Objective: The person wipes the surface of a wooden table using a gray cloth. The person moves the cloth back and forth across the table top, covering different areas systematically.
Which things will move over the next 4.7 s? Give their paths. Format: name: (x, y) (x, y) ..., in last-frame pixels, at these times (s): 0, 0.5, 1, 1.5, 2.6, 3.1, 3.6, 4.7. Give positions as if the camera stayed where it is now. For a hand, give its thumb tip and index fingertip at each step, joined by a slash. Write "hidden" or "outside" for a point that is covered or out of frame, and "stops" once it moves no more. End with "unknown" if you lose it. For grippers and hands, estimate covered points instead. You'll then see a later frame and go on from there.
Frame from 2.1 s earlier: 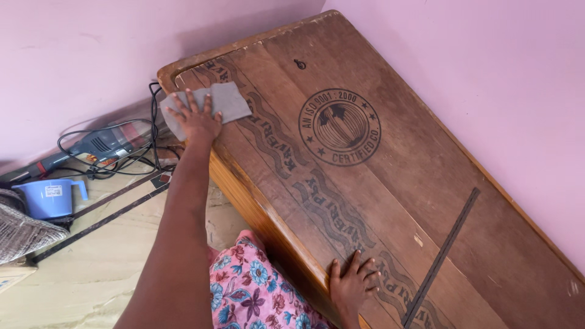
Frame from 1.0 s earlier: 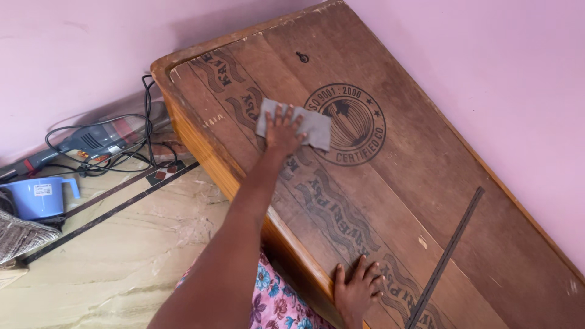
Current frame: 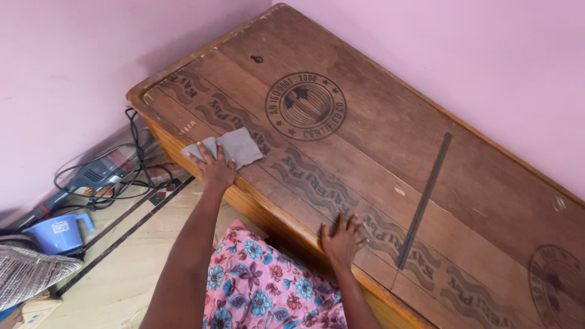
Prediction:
gray cloth: (222, 153) (301, 214) (363, 277) (350, 231) (372, 181) (354, 235) (396, 196) (400, 201)
left hand: (234, 159)/(219, 143) (309, 231)/(302, 207) (365, 308)/(370, 280) (342, 244)/(345, 217) (318, 217)/(318, 201) (315, 213)/(316, 204) (315, 216)/(317, 207) (311, 209)/(313, 202)
right hand: (325, 226)/(345, 214) (320, 251)/(324, 233) (371, 300)/(378, 293) (343, 238)/(364, 230) (354, 182)/(366, 172) (339, 233)/(358, 221) (383, 182)/(398, 178) (395, 187)/(415, 185)

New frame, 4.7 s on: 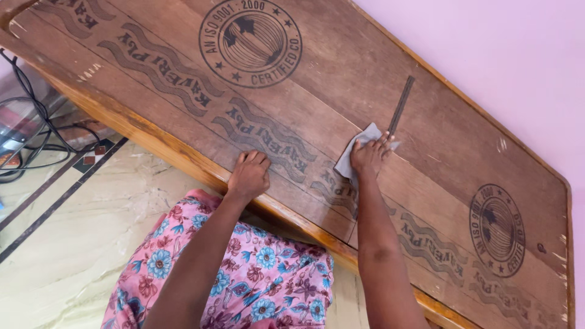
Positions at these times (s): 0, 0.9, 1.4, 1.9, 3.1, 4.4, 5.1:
gray cloth: (362, 154) (317, 173) (326, 200) (318, 223) (317, 224) (289, 209) (303, 226)
left hand: (266, 174)/(268, 166) (270, 166)/(269, 155) (269, 166)/(270, 157) (295, 237)/(303, 217) (299, 246)/(299, 215) (273, 219)/(274, 200) (278, 238)/(283, 215)
right hand: (357, 139)/(378, 136) (306, 169)/(311, 149) (312, 193)/(329, 177) (320, 251)/(325, 233) (316, 236)/(325, 219) (293, 232)/(302, 215) (308, 249)/(319, 234)

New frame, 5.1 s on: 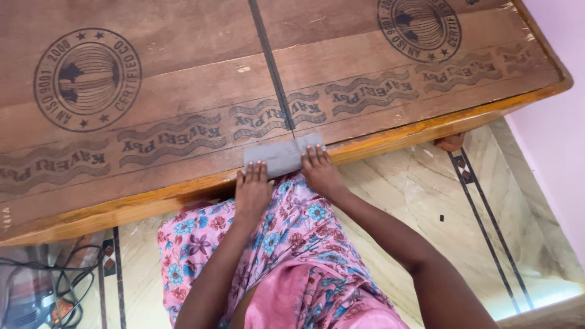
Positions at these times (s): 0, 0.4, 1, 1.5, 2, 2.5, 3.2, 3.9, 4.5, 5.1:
gray cloth: (284, 156) (229, 151) (328, 140) (328, 137) (213, 159) (295, 133) (272, 136) (294, 136) (317, 129) (226, 154)
left hand: (272, 182)/(262, 162) (225, 181)/(211, 158) (322, 174)/(321, 148) (314, 168)/(313, 146) (207, 182)/(189, 165) (292, 152)/(280, 134) (284, 171)/(257, 140) (306, 175)/(283, 136) (323, 159)/(302, 133) (236, 185)/(209, 160)
right hand: (304, 169)/(304, 151) (259, 165)/(244, 147) (354, 153)/(351, 142) (348, 148)/(349, 136) (242, 170)/(239, 157) (317, 133)/(322, 128) (283, 148)/(286, 124) (315, 147)/(313, 130) (338, 143)/(333, 125) (257, 163)/(245, 146)

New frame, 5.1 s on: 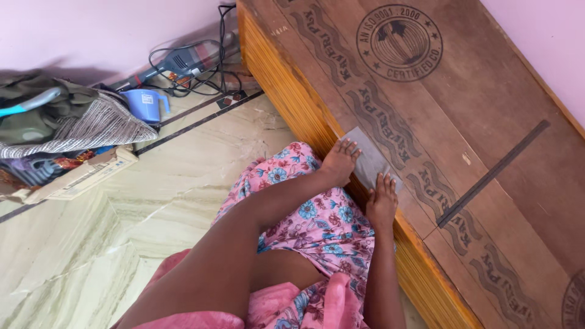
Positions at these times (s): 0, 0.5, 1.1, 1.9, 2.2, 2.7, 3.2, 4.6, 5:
gray cloth: (368, 161) (431, 241) (411, 209) (375, 158) (339, 116) (288, 49) (285, 42) (330, 82) (357, 88)
left hand: (346, 180)/(358, 150) (397, 247)/(419, 228) (382, 230)/(396, 199) (356, 172)/(353, 167) (323, 124)/(324, 112) (274, 66)/(277, 53) (271, 57)/(274, 44) (314, 89)/(308, 86) (350, 104)/(345, 81)
right hand: (372, 190)/(381, 173) (438, 260)/(445, 253) (404, 221)/(426, 216) (357, 183)/(370, 165) (327, 140)/(338, 116) (278, 72)/(286, 44) (276, 60)/(282, 43) (336, 98)/(340, 77) (353, 101)/(364, 85)

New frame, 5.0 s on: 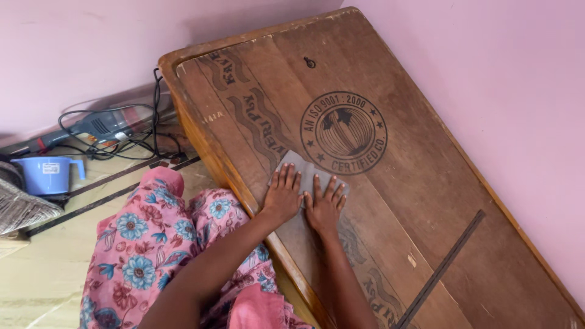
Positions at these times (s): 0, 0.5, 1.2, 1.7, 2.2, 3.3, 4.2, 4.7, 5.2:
gray cloth: (310, 180) (318, 119) (318, 107) (307, 156) (311, 203) (301, 89) (226, 71) (278, 92) (411, 188)
left hand: (302, 196)/(298, 172) (312, 131)/(306, 112) (314, 119)/(311, 102) (298, 174)/(298, 151) (295, 216)/(301, 190) (271, 150)/(260, 125) (264, 156)/(255, 129) stops
right hand: (305, 195)/(317, 178) (315, 130)/(326, 115) (315, 115)/(325, 101) (301, 169)/(313, 151) (300, 211)/(308, 187) (286, 84)/(297, 74) (204, 70)/(205, 55) (259, 88)/(268, 75) (402, 173)/(417, 171)

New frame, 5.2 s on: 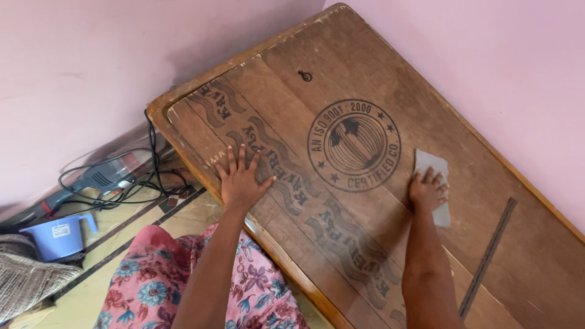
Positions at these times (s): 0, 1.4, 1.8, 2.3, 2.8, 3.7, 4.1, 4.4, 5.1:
gray cloth: (431, 186) (398, 247) (367, 262) (268, 220) (216, 163) (198, 110) (248, 173) (304, 218) (313, 208)
left hand: (274, 179)/(257, 152) (303, 241)/(306, 211) (336, 270)/(333, 233) (279, 217)/(254, 198) (231, 164)/(201, 146) (206, 112)/(178, 96) (260, 182)/(240, 162) (310, 230)/(298, 198) (279, 183)/(266, 182)
right hand: (419, 172)/(435, 166) (381, 237)/(396, 223) (348, 257)/(363, 239) (289, 223)/(285, 217) (237, 180)/(237, 159) (215, 125)/(213, 105) (268, 188)/(265, 167) (317, 231)/(320, 208) (284, 208)/(281, 188)

